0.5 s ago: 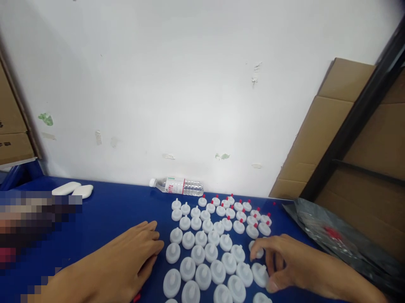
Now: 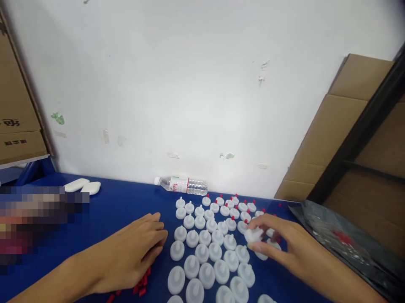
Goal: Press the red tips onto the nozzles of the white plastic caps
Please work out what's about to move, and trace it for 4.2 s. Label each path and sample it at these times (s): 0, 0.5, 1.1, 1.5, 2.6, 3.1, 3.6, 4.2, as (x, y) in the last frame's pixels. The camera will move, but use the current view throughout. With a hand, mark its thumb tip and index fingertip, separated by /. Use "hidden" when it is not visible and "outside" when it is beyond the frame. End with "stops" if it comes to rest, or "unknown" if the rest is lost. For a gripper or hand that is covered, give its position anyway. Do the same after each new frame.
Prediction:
white plastic nozzle cap: (254, 236) (229, 239) (220, 262) (217, 276) (207, 287) (204, 288) (201, 289) (258, 222)
small red tip: hidden hidden (190, 244) (199, 269) hidden hidden hidden (250, 218)
left hand: (160, 246)/(158, 258) (152, 254)/(154, 257) (188, 242)/(192, 245) (199, 271)/(200, 271) unknown
right hand: (253, 243)/(249, 229) (232, 253)/(223, 232) (217, 277)/(210, 247) (213, 289)/(205, 255) outside/(197, 272) unknown

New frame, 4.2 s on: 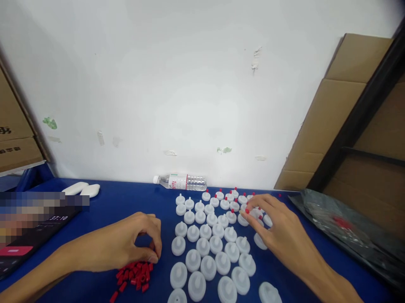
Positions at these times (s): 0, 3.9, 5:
white plastic nozzle cap: (255, 214) (245, 231) (245, 231)
white plastic nozzle cap: hidden (207, 256) (249, 234)
small red tip: (247, 210) (247, 224) (247, 224)
left hand: (164, 258)/(158, 266) (194, 258)/(197, 263) (158, 302)/(156, 288)
right hand: (247, 212)/(249, 211) (217, 267)/(202, 257) (247, 235)/(245, 231)

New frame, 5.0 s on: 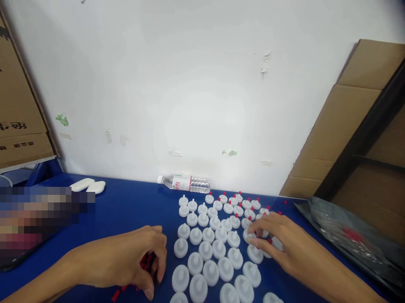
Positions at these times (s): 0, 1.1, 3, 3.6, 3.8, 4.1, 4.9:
white plastic nozzle cap: (253, 239) hidden (254, 253) stops
white plastic nozzle cap: (234, 239) (232, 250) (217, 266) (238, 236) (235, 237) stops
small red tip: hidden hidden (202, 262) (240, 227) (240, 228) (239, 228) (238, 230)
left hand: outside/(157, 289) (168, 253)/(170, 259) (189, 253)/(192, 265) (168, 246)/(167, 254) (166, 232)/(169, 238) (174, 226)/(180, 229) (189, 267)/(204, 269)
right hand: (251, 240)/(249, 236) (234, 258)/(226, 251) (230, 270)/(213, 258) (238, 230)/(239, 230) (235, 234)/(231, 221) (231, 243)/(222, 223) unknown

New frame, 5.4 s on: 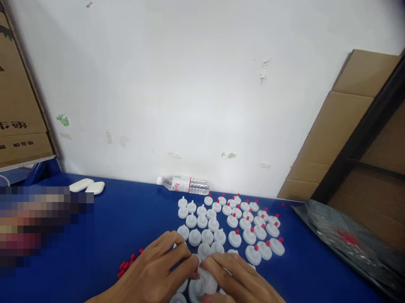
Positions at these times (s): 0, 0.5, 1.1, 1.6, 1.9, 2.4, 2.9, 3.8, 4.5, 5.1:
white plastic nozzle cap: hidden (208, 268) (219, 210) hidden hidden hidden hidden hidden hidden hidden
white plastic nozzle cap: hidden hidden (210, 214) (210, 214) (212, 214) (217, 207) (189, 222) (185, 227) (182, 231) (210, 206)
small red tip: hidden (194, 264) (222, 202) hidden hidden hidden hidden hidden hidden hidden
small red tip: hidden hidden hidden hidden hidden hidden (171, 221) (179, 226) (198, 210) (210, 199)
left hand: (191, 269)/(194, 277) (194, 261)/(192, 269) (155, 248)/(154, 244) (157, 251)/(154, 251) (162, 240)/(158, 243) (162, 230)/(166, 229) (174, 216)/(177, 226) (181, 223)/(181, 224) (177, 219)/(172, 240) (168, 221)/(163, 231)

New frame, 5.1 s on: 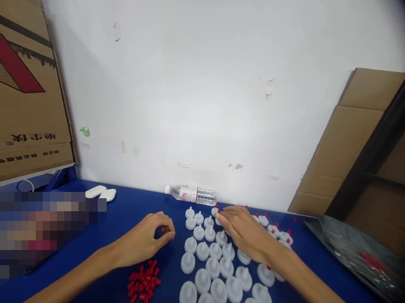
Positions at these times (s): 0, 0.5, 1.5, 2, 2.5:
white plastic nozzle cap: hidden (218, 226) (216, 214) (210, 226) (196, 243)
left hand: (177, 232)/(172, 242) (158, 268)/(163, 264) (170, 247)/(167, 251) (165, 237)/(163, 242) (187, 239)/(195, 241)
right hand: (220, 217)/(223, 233) (219, 220)/(228, 239) (214, 220)/(211, 213) (211, 230)/(203, 228) (202, 248)/(191, 236)

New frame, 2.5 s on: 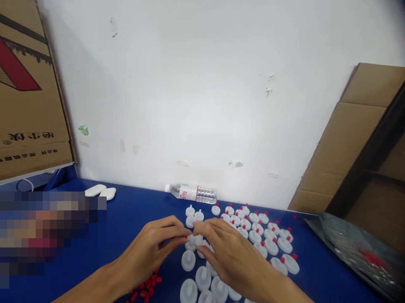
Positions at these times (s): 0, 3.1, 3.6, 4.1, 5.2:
white plastic nozzle cap: hidden (199, 216) (199, 216) (199, 216) (188, 226)
right hand: (203, 245)/(192, 233) (205, 230)/(199, 216) (202, 230)/(196, 216) (201, 225)/(195, 214) (190, 235)/(190, 237)

